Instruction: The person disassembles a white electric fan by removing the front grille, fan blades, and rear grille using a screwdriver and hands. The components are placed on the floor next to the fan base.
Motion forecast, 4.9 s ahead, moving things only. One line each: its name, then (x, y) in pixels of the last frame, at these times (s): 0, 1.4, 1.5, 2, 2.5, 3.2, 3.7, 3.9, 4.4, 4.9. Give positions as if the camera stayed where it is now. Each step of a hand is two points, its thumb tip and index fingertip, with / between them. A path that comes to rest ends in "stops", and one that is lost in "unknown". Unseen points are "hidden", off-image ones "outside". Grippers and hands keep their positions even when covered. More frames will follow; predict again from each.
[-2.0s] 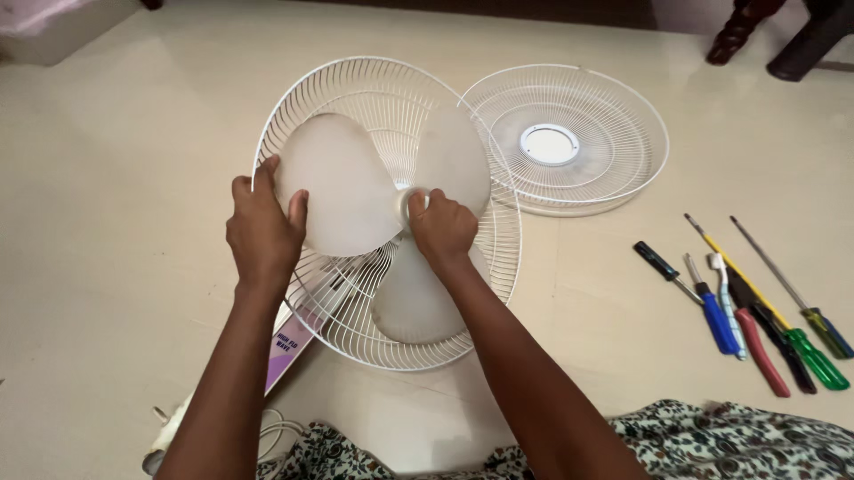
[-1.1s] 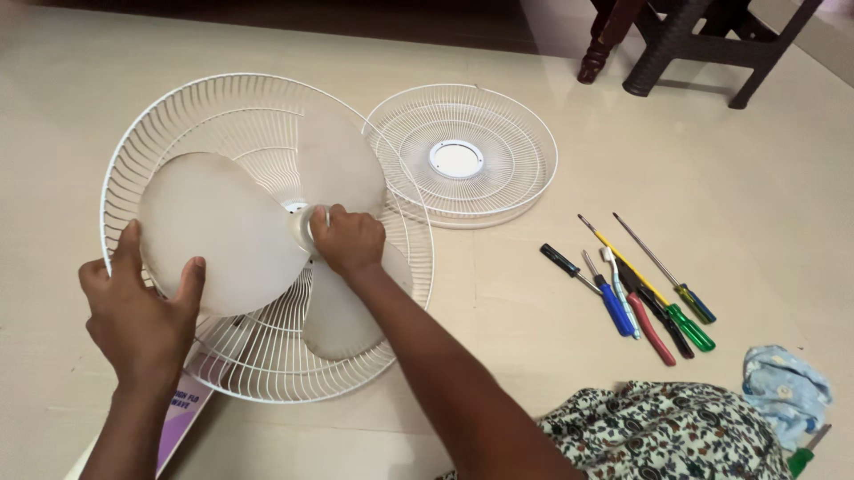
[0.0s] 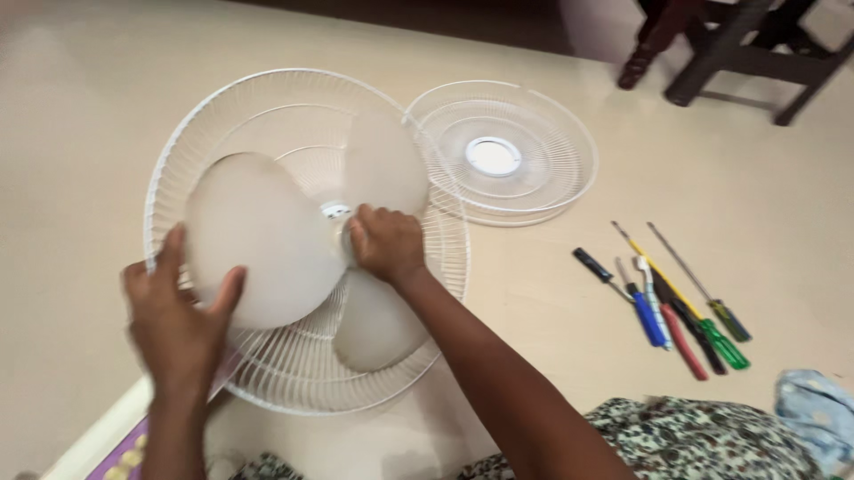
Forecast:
white fan body with rear wire grille: (314, 245) (302, 258) (301, 260) (304, 255) stops
left hand: (243, 277)/(178, 229) (229, 282)/(161, 239) (228, 281)/(160, 237) (234, 280)/(166, 235) stops
right hand: (355, 223)/(366, 221) (342, 227)/(374, 233) (343, 229)/(376, 234) (344, 235)/(373, 227) (349, 227)/(378, 238) (344, 234)/(380, 247) (356, 255)/(382, 218) (357, 250)/(369, 215) (348, 224)/(382, 243) (363, 257)/(371, 217)

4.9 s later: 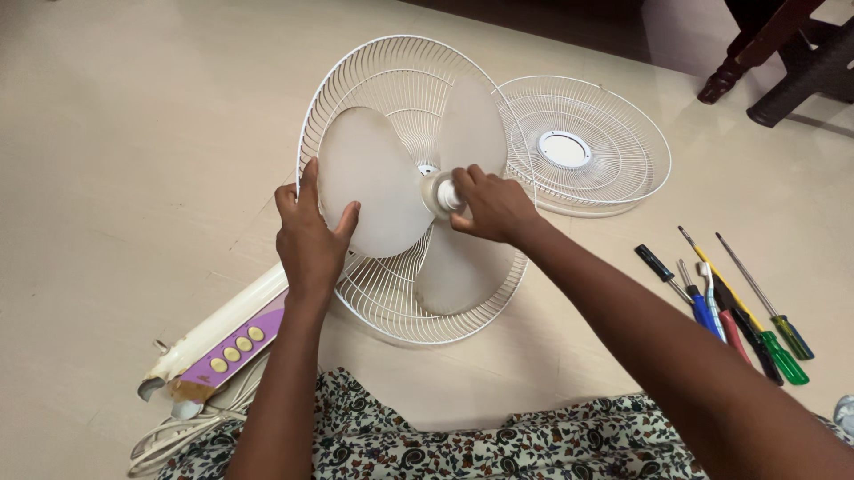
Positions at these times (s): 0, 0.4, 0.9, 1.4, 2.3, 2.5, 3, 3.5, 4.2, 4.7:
right hand: (453, 217)/(465, 182) (443, 210)/(465, 185) (444, 183)/(471, 218) (461, 217)/(458, 179) (451, 176)/(468, 220) (447, 187)/(472, 179) (445, 216)/(447, 175) (440, 204)/(463, 180) (458, 211)/(474, 178) (447, 210)/(453, 176)

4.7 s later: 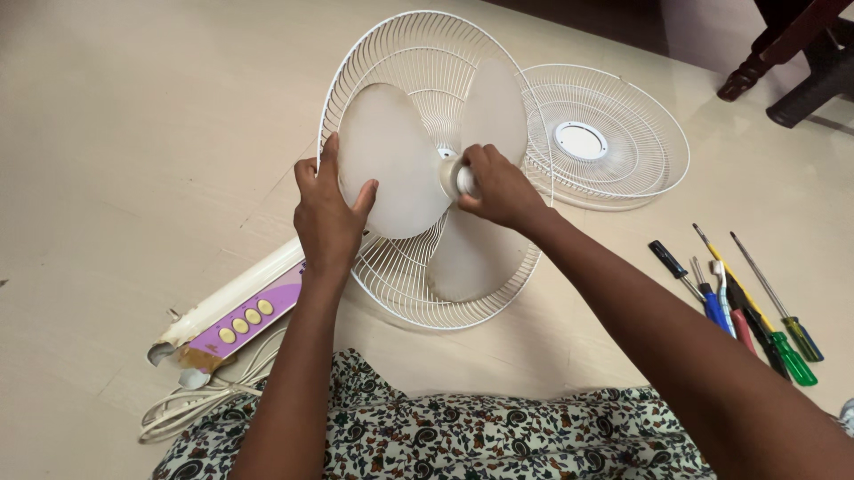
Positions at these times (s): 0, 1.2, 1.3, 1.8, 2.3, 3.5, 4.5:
right hand: (461, 197)/(469, 163) (463, 201)/(465, 164) (462, 192)/(476, 164) (480, 155)/(485, 201) (468, 200)/(463, 163) (459, 187)/(478, 161) (473, 200)/(464, 163)

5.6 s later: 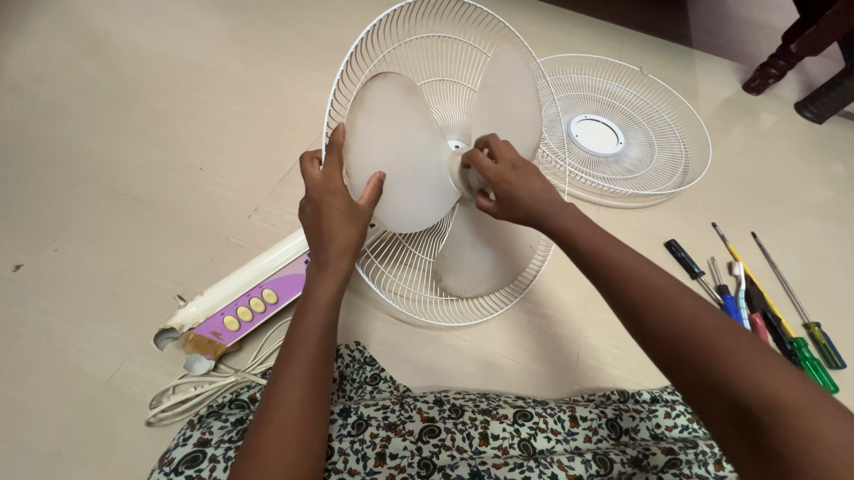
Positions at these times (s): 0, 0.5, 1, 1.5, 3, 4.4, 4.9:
right hand: (473, 195)/(470, 160) (495, 150)/(497, 196) (479, 200)/(471, 161) (468, 169)/(491, 162) (489, 147)/(501, 172) (484, 189)/(460, 158) (478, 151)/(494, 180)

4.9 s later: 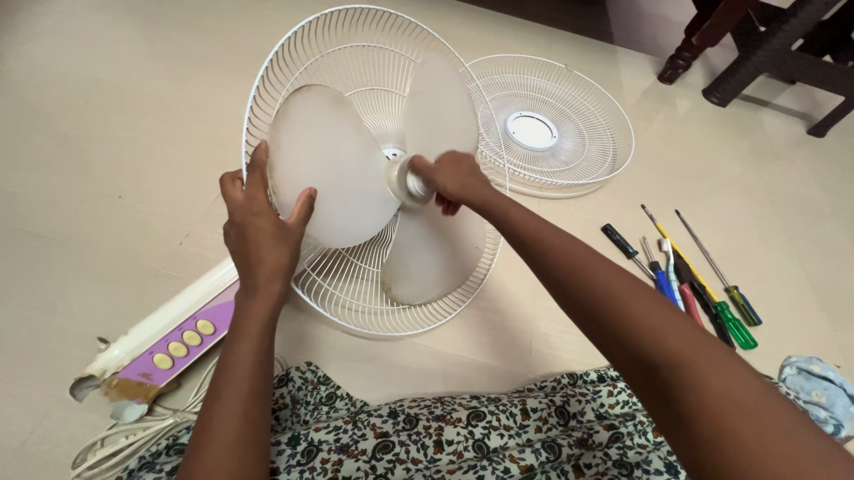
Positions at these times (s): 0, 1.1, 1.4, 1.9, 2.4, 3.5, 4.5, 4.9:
white fan body with rear wire grille: (376, 180) (374, 183) (371, 185) (373, 182) (379, 179) (357, 194) stops
translucent three-blade fan propeller: (406, 179) (412, 180) (408, 180) (411, 175) (413, 172) (390, 178) stops
white plastic blade cap nut: (418, 181) (432, 199) (443, 179) (504, 198) (565, 247) hidden hidden hidden
left hand: (312, 198)/(261, 147) (311, 200)/(258, 149) (308, 200)/(256, 151) (308, 198)/(255, 149) (307, 197)/(255, 147) (244, 180)/(221, 159) (254, 189)/(237, 165) (261, 190)/(238, 164)
right hand: (416, 162)/(437, 189) (428, 176)/(436, 212) (454, 168)/(444, 178) (513, 202)/(509, 189) (557, 262)/(564, 242) (381, 215)/(395, 150) (398, 216)/(394, 158) (396, 232)/(406, 155)

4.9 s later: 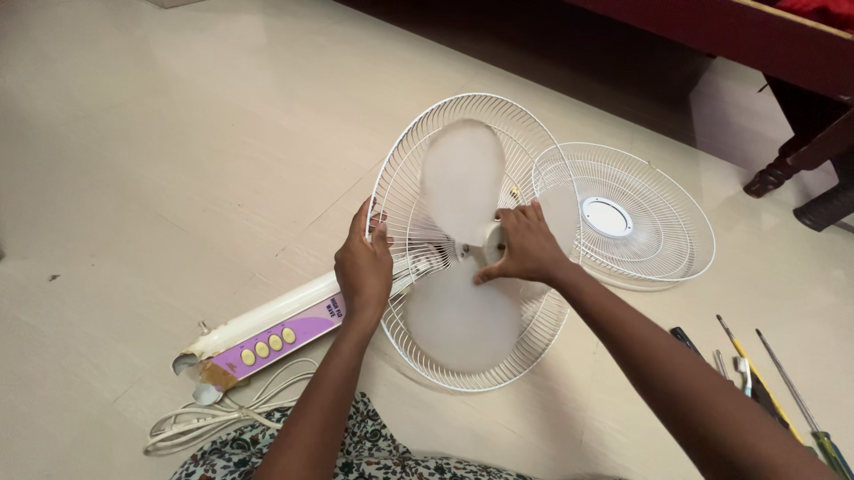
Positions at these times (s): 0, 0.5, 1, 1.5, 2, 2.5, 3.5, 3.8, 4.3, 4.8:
white fan body with rear wire grille: (462, 247) (468, 248) (473, 245) (477, 243) (471, 244) (479, 244) (478, 244) (478, 246) (478, 230) (484, 248)
translucent three-blade fan propeller: (494, 241) (513, 244) (558, 244) (786, 264) (687, 256) (646, 237) (663, 218) stops
left hand: (380, 225)/(365, 199) (376, 229)/(369, 199) (378, 226)/(371, 199) (372, 211)/(370, 189) (365, 208)/(361, 187) (376, 202)/(368, 184) (362, 201)/(364, 193) (370, 219)/(361, 236) (365, 216)/(346, 204) (343, 217)/(339, 198)
right hand: (478, 285)/(500, 217) (505, 280)/(510, 221) (549, 277)/(555, 217) (764, 257)/(781, 292) (674, 269)/(678, 284) (657, 255)/(656, 253) (579, 322)/(597, 299) (579, 326)/(581, 308) (598, 310)/(595, 294) (641, 303)/(635, 293)

